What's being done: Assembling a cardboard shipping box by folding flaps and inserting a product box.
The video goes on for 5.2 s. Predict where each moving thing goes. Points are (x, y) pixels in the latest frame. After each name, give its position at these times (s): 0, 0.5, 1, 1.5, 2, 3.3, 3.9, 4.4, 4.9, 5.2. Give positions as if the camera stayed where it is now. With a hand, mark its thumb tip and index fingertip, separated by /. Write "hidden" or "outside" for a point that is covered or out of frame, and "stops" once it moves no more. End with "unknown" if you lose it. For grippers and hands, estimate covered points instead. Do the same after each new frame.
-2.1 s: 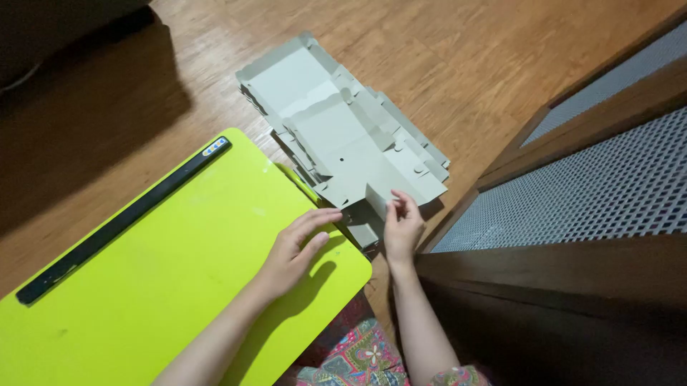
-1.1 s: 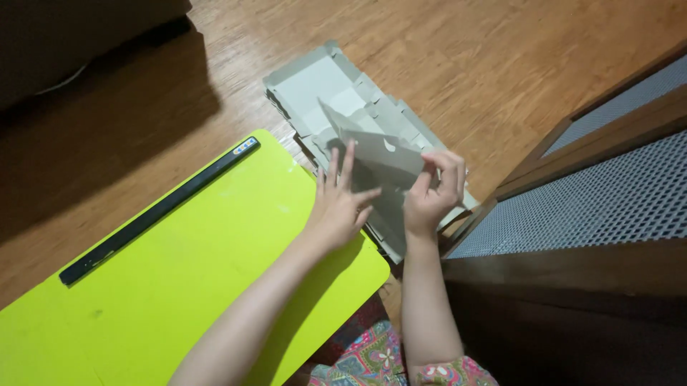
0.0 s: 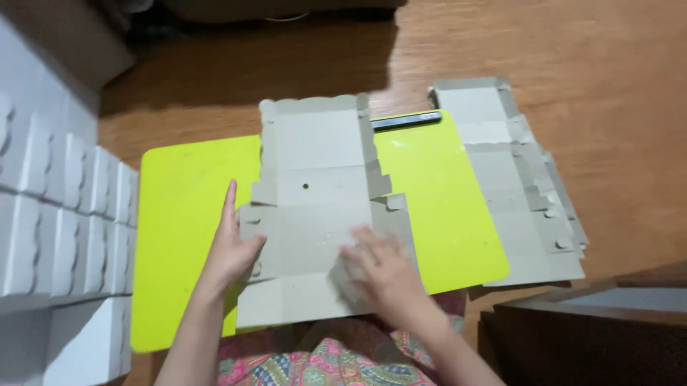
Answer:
grey and white cardboard box blank: (320, 209) (317, 209) (310, 207) (315, 199) (309, 198) (317, 203) (317, 202) (318, 202) (314, 181) (322, 175)
left hand: (263, 236)/(232, 182) (324, 335)/(303, 254) (276, 306)/(285, 289) (273, 267)/(282, 249) (326, 304)/(304, 251) (281, 301)/(273, 247) (277, 311)/(278, 225) (270, 309)/(270, 230) (244, 221)/(255, 225) (246, 206)/(237, 238)
right hand: (348, 280)/(343, 251) (356, 322)/(351, 247) (389, 281)/(374, 273) (386, 251)/(385, 218) (342, 306)/(345, 248) (387, 282)/(375, 243) (393, 280)/(382, 242) (398, 277)/(371, 236) (404, 201)/(385, 200) (406, 174)/(399, 171)

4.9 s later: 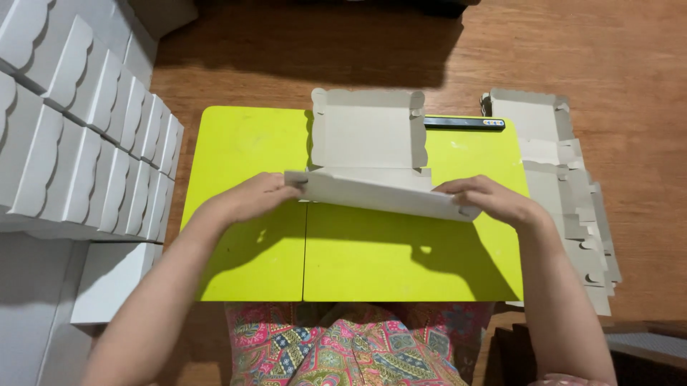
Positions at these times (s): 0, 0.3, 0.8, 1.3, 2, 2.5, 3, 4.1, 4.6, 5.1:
grey and white cardboard box blank: (370, 166) (376, 162) (375, 164) (377, 180) (379, 189) (376, 177) (374, 180) (374, 213) stops
left hand: (297, 193)/(302, 199) (298, 179)/(282, 209) (321, 175)/(294, 158) (320, 200)/(310, 182) (307, 233)/(305, 229) (313, 196)/(297, 182) (368, 219)/(368, 191) (377, 250)/(356, 196) (360, 225)/(343, 187) (362, 225)/(331, 177)
right hand: (458, 203)/(434, 199) (458, 176)/(451, 172) (434, 176)/(439, 176) (443, 229)/(440, 208) (476, 240)/(447, 219) (440, 210)/(458, 226) (390, 219)/(382, 191) (368, 262)/(395, 203) (387, 246)/(410, 179) (385, 245)/(419, 177)

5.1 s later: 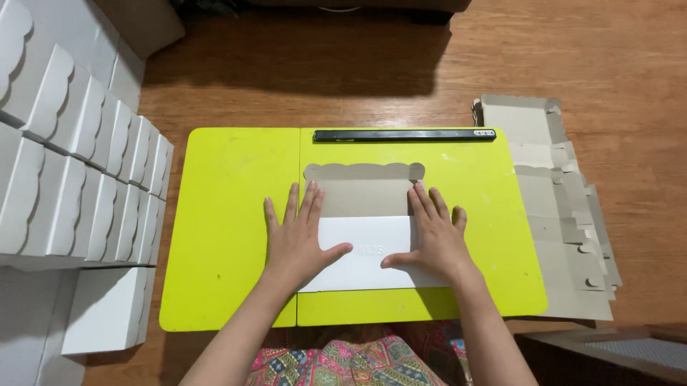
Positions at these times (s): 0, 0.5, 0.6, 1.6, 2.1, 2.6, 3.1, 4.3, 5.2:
grey and white cardboard box blank: (365, 228) (365, 230) (364, 231) (358, 232) (359, 223) (357, 217) (358, 217) (359, 227) (360, 238)
left hand: (354, 244)/(322, 195) (356, 245)/(318, 193) (355, 247)/(320, 194) (329, 326)/(324, 264) (332, 331)/(333, 322) (330, 339)/(326, 295) (286, 311)/(280, 248) (355, 279)/(345, 244) (344, 285)/(339, 245)
right hand: (379, 262)/(411, 191) (380, 263)/(411, 189) (381, 264)/(410, 191) (407, 331)/(405, 292) (417, 310)/(423, 312) (423, 329)/(419, 292) (464, 286)/(461, 245) (371, 278)/(381, 243) (403, 271)/(401, 245)

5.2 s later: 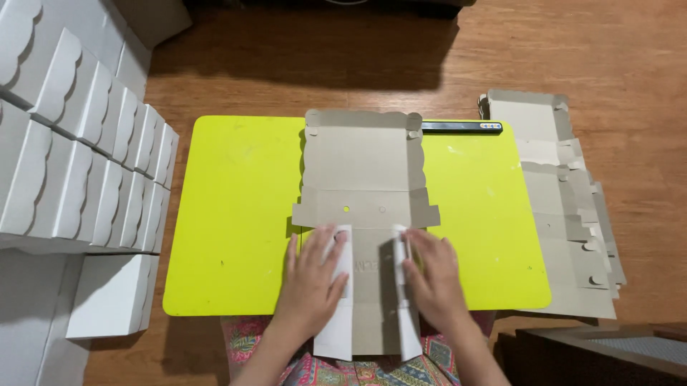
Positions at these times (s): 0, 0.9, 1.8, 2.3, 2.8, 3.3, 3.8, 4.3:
grey and white cardboard box blank: (365, 225) (368, 226) (367, 234) (370, 238) (371, 241) (371, 241) (372, 241) (370, 233)
left hand: (348, 272)/(343, 231) (370, 243)/(343, 206) (316, 197)/(289, 174) (368, 184)/(355, 153) (343, 165)/(332, 137) (374, 174)/(356, 146) (335, 184)/(315, 151) (294, 224)/(331, 200)
right hand: (407, 259)/(405, 234) (360, 245)/(389, 204) (432, 207)/(455, 178) (385, 188)/(399, 155) (388, 169)/(401, 141) (368, 179)/(390, 147) (412, 176)/(428, 146) (410, 195)/(404, 193)

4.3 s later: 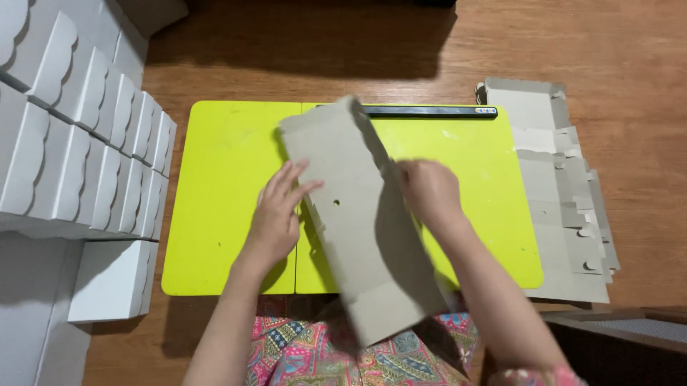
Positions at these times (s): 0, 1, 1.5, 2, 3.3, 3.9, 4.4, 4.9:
grey and white cardboard box blank: (363, 217) (336, 187) (329, 182) (334, 171) (352, 166) (360, 167) stops
left hand: (287, 207)/(323, 183) (336, 244)/(343, 241) (303, 230)/(310, 205) (357, 220)/(355, 213) (382, 225)/(384, 224) (385, 227)/(388, 226) (385, 225)/(385, 228) (388, 220)/(390, 219)
right hand: (403, 180)/(398, 178) (431, 242)/(438, 237) (409, 233)/(390, 225) (408, 250)/(396, 227) (395, 225)/(399, 231) (399, 229)/(400, 239) (398, 227)/(395, 237) (397, 222)/(391, 231)

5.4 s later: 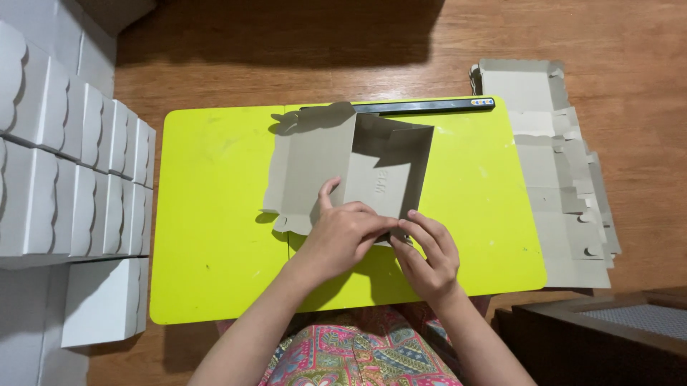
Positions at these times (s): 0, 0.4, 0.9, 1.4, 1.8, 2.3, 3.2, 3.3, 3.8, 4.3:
grey and white cardboard box blank: (349, 174) (348, 176) (331, 176) (326, 173) (324, 181) (343, 182) (348, 179) (351, 182) (345, 224) (362, 244)
left hand: (384, 229)/(396, 226) (384, 235)/(392, 233) (333, 244)/(339, 208) (293, 221)/(299, 221) (306, 218)/(311, 216) (354, 228)/(355, 227) (352, 246)/(352, 240) (347, 241)/(351, 242) (297, 253)/(302, 268) (324, 210)/(326, 213)
right hand: (396, 232)/(392, 239) (393, 232)/(394, 234) (407, 235)/(409, 238) (357, 235)/(354, 222) (351, 237)/(346, 239) (348, 239)/(349, 251) (364, 230)/(367, 222) (362, 244)/(364, 224) (448, 234)/(407, 230) (433, 229)/(429, 211)

